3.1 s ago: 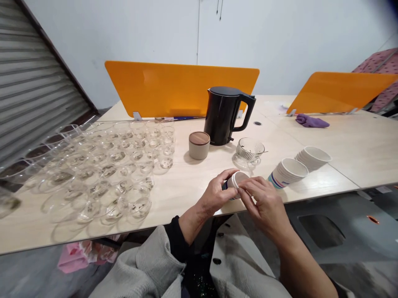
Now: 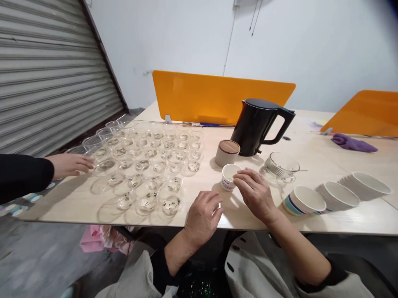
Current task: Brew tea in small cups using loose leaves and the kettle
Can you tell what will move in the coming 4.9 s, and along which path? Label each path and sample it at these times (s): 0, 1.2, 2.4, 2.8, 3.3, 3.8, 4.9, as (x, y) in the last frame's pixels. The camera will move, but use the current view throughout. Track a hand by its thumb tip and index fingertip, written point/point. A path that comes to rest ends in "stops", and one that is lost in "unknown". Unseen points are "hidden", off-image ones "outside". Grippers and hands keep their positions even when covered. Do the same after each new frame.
ceramic tea jar: (226, 156) (224, 155) (231, 201) (230, 199) (238, 202) (240, 203) (242, 201)
round wooden lid: (229, 147) (226, 145) (243, 197) (235, 196) (253, 189) (269, 193) (268, 197)
left hand: (220, 207)/(225, 200) (221, 208)/(225, 203) (241, 226)/(227, 181) (242, 212)/(230, 180) (251, 219)/(232, 186) stops
right hand: (239, 183)/(231, 183) (218, 149)/(228, 140) (234, 203)/(237, 176) (226, 203)/(229, 177) (242, 197)/(239, 176) (260, 192)/(265, 177) (303, 169)/(309, 161)

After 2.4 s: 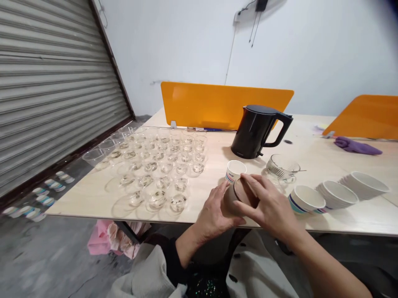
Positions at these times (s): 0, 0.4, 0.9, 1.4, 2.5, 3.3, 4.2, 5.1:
ceramic tea jar: (234, 199) (233, 198) (241, 201) (243, 202) (244, 200) stops
round wooden lid: (245, 193) (238, 193) (254, 185) (270, 191) (268, 194) stops
small gold spoon: (292, 171) (292, 171) (292, 171) (292, 171) (292, 171) (300, 164) (261, 198) (259, 201)
left hand: (244, 222)/(230, 180) (245, 210)/(232, 179) (254, 217)/(235, 186) stops
right hand: (237, 200)/(239, 175) (230, 201)/(232, 176) (244, 193)/(241, 175) (262, 191)/(266, 177) (302, 169)/(308, 162) (321, 165)/(316, 165) (274, 202)/(259, 196) (274, 204)/(262, 200)

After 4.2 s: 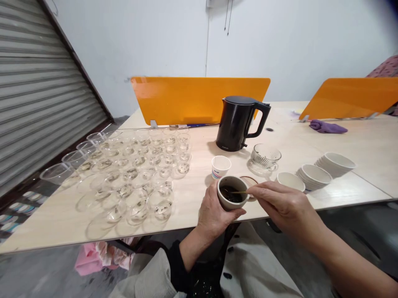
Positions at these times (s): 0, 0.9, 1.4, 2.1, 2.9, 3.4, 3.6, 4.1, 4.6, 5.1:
round wooden lid: (250, 183) (250, 183) (250, 183) (250, 183) (250, 183) (250, 183) (250, 183) (251, 187) (241, 189) (227, 189)
small gold spoon: (244, 193) (243, 196) (247, 180) (235, 162) (276, 153) (273, 159) stops
right hand: (257, 194)/(243, 191) (257, 196)/(246, 194) (274, 181)/(269, 176) (251, 167)/(243, 163) (289, 151)/(283, 149) (281, 159)/(277, 154) (264, 176)/(259, 167) (243, 190)/(239, 179) (238, 197)/(238, 172) (225, 199)/(214, 181)

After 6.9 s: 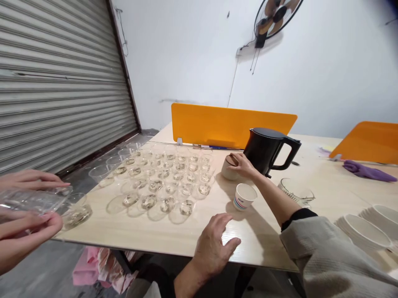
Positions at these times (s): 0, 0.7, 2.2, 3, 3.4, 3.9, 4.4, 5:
black electric kettle: (263, 151) (263, 151) (263, 151) (263, 151) (263, 151) (260, 155) (266, 148) (274, 138)
right hand: (228, 166)/(230, 154) (245, 162)/(243, 159) outside (236, 200)/(239, 181) (243, 198)/(251, 176) (280, 143)/(295, 139) unknown

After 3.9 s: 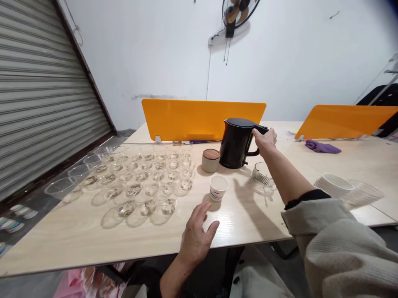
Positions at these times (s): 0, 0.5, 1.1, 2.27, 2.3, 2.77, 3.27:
black electric kettle: (236, 143) (240, 136) (246, 127) (284, 214) (283, 213) (285, 205) (289, 205)
left hand: (215, 221)/(214, 205) (216, 222)/(216, 206) (216, 221)/(217, 206) (269, 237)/(258, 210) (269, 235)/(258, 209) (262, 219)/(260, 206) (264, 219)/(265, 212)

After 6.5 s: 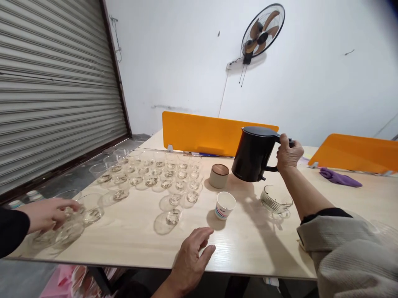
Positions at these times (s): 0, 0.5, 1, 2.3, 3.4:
left hand: (213, 245)/(216, 232) (213, 247)/(216, 234) (213, 247)/(216, 235) (217, 224)/(211, 210) (217, 225)/(211, 210)

